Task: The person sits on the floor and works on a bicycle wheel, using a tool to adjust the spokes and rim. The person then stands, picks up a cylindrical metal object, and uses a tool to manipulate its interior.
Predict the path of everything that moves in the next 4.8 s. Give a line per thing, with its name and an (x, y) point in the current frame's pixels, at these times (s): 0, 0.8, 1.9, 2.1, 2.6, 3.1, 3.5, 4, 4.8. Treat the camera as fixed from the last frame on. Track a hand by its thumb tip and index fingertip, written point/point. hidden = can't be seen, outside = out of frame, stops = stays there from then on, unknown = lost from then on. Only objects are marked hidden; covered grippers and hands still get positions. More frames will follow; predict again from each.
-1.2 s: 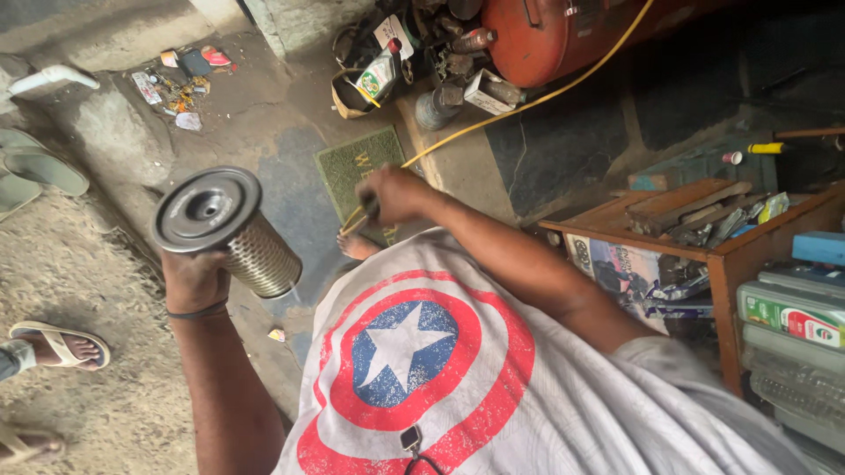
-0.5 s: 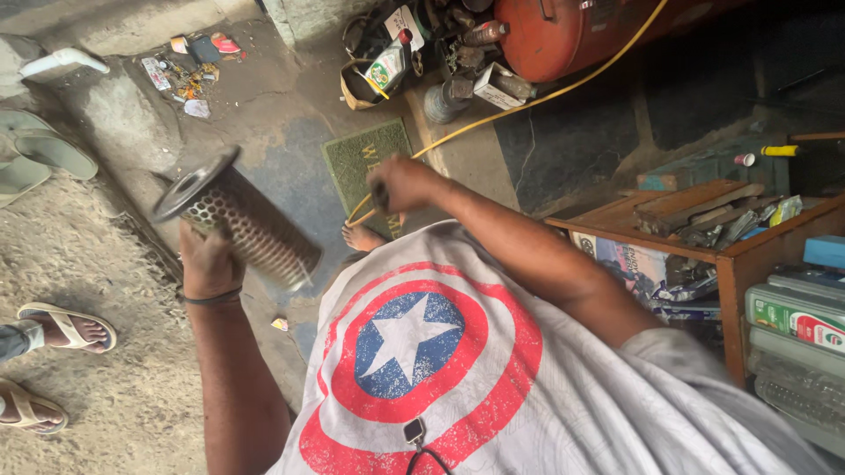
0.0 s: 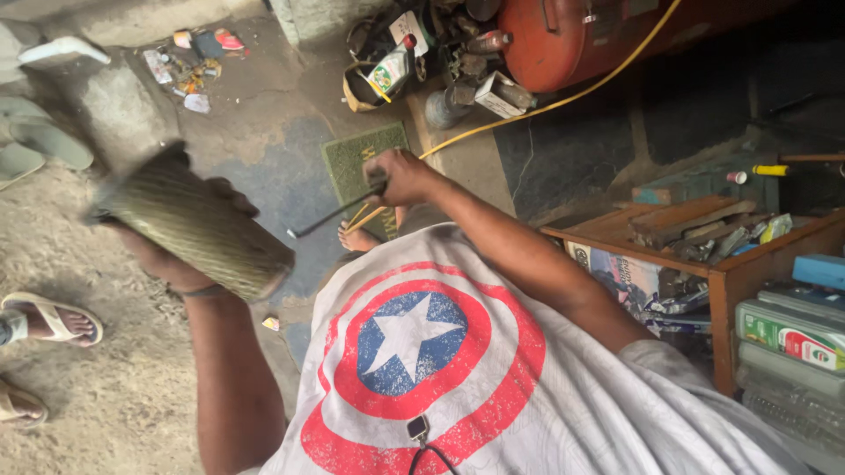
perforated cylindrical metal filter: (195, 227) (293, 196) (323, 173) (320, 160) (328, 145) (323, 150) (329, 149) (317, 140) outside
air blow gun with yellow hose: (363, 195) hidden (399, 198) (393, 186) (394, 178) (391, 179) (398, 175) (393, 162) (362, 62)
left hand: (111, 226)/(188, 166) (239, 204)/(238, 177) (259, 172)/(288, 145) (258, 161)/(286, 133) (267, 140)/(290, 120) (264, 147)/(284, 126) (269, 147)/(287, 126) (253, 145)/(268, 126) outside
right hand: (382, 212)/(374, 200) (356, 227)/(343, 211) outside/(564, 12) (611, 3)/(552, 21) (592, 16)/(543, 37) (586, 15)/(547, 36) (559, 13)/(541, 33) (398, 146)/(388, 154) (372, 82)/(377, 80)

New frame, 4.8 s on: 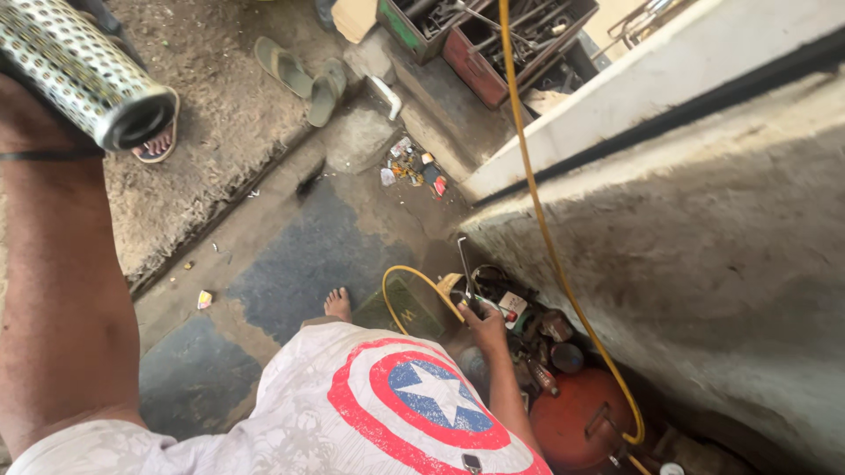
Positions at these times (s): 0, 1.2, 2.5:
air blow gun with yellow hose: (471, 293) (399, 145) outside
left hand: (11, 37)/(65, 13) (217, 327)/(212, 343) outside
right hand: (462, 307)/(464, 308) (399, 169)/(411, 163) outside

